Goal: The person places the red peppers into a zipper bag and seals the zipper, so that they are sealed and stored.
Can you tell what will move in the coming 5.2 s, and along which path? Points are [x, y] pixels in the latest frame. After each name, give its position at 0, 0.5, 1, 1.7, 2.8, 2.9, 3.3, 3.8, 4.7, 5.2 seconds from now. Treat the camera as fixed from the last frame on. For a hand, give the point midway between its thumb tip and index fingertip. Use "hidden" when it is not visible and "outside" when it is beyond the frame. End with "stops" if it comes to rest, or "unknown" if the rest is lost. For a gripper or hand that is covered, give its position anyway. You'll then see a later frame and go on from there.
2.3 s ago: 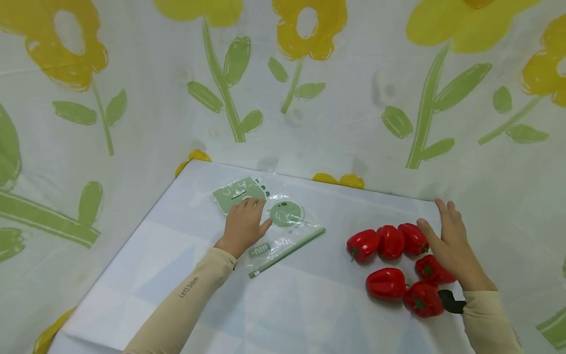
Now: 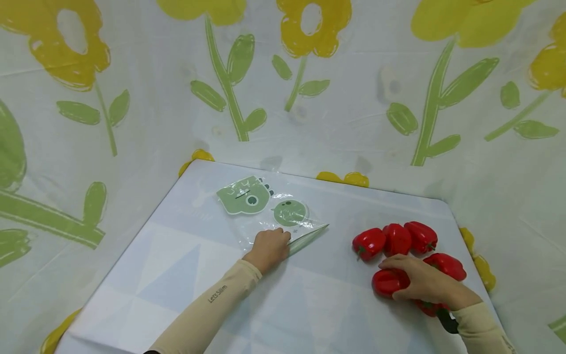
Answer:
red bell pepper: [390, 282] [390, 282] [375, 278] [351, 256] [324, 226] [322, 227] [323, 232] [320, 241] [313, 243] [309, 239]
left hand: [283, 245] [286, 247] [285, 251] [292, 242] [301, 234] [301, 234] [303, 232] [306, 229] [308, 227] [307, 223]
right hand: [386, 286] [387, 285] [375, 275] [359, 253] [335, 225] [332, 224] [332, 228] [324, 233] [322, 239] [317, 236]

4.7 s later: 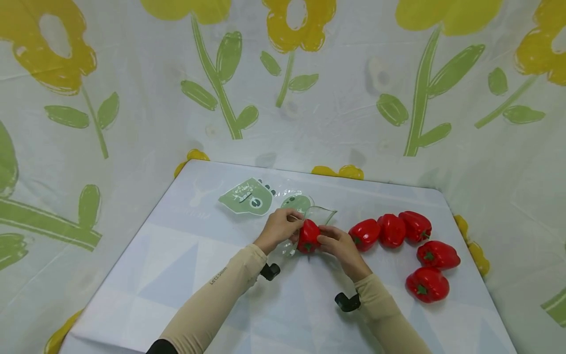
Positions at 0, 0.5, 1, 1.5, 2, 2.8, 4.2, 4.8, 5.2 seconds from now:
clear zipper bag with green dinosaur print: [274, 210] [273, 210] [269, 210] [266, 214] [263, 215] stops
red bell pepper: [308, 237] [303, 233] [297, 236] [288, 236] [285, 235] [278, 234] stops
red bell pepper: [364, 234] [364, 234] [364, 234] [364, 234] [364, 234] [364, 234] [359, 231] [354, 230] [353, 231]
left hand: [302, 222] [301, 218] [301, 219] [299, 218] [294, 220] [290, 217] stops
right hand: [316, 233] [312, 230] [304, 231] [299, 233] [296, 231] [354, 215] [361, 221] [352, 222] [354, 227]

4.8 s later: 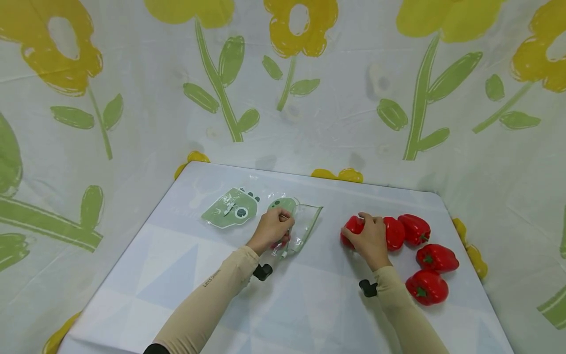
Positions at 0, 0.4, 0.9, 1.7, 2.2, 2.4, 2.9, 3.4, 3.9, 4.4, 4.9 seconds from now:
red bell pepper: [355, 232] [354, 233] [355, 233] [351, 226] [352, 225] [353, 225] [343, 226] [328, 228] [317, 229] [307, 231] [305, 231]
right hand: [352, 225] [354, 230] [355, 231] [356, 225] [358, 225] [358, 227] [352, 225] [336, 227] [323, 228] [311, 225] [311, 224]

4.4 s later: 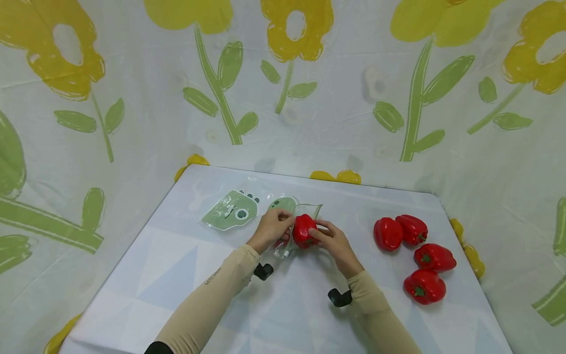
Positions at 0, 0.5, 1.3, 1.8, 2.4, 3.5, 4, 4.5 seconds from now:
red bell pepper: [305, 231] [304, 232] [296, 234] [291, 235] [285, 235] [282, 231] stops
right hand: [309, 226] [310, 225] [302, 229] [296, 230] [292, 229] [300, 227] [342, 221] [389, 228]

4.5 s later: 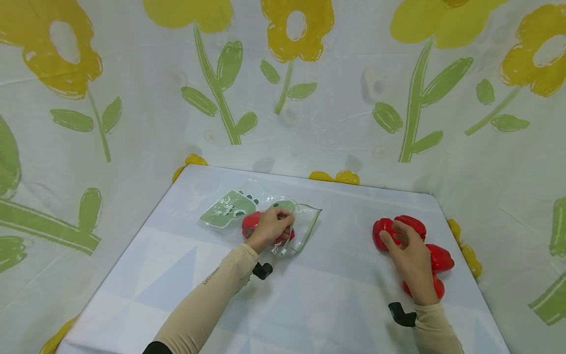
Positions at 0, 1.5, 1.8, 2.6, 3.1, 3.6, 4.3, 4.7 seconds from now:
red bell pepper: [424, 287] [424, 287] [421, 288] [415, 280] [412, 277] [405, 271] [379, 260] [372, 252]
right hand: [388, 229] [446, 278] [434, 278] [424, 274] [423, 271] [414, 266] [388, 255] [383, 247]

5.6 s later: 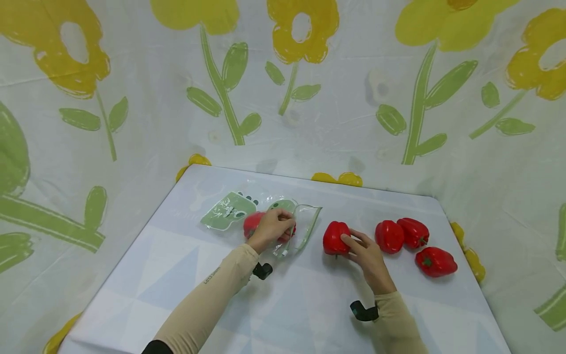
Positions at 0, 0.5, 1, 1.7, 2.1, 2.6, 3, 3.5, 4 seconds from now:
red bell pepper: [337, 239] [322, 224] [310, 224] [303, 229] [299, 229] [295, 230] [290, 233] [283, 234] [282, 234]
right hand: [346, 234] [329, 219] [316, 219] [312, 223] [307, 224] [300, 224] [295, 230] [287, 235] [287, 237]

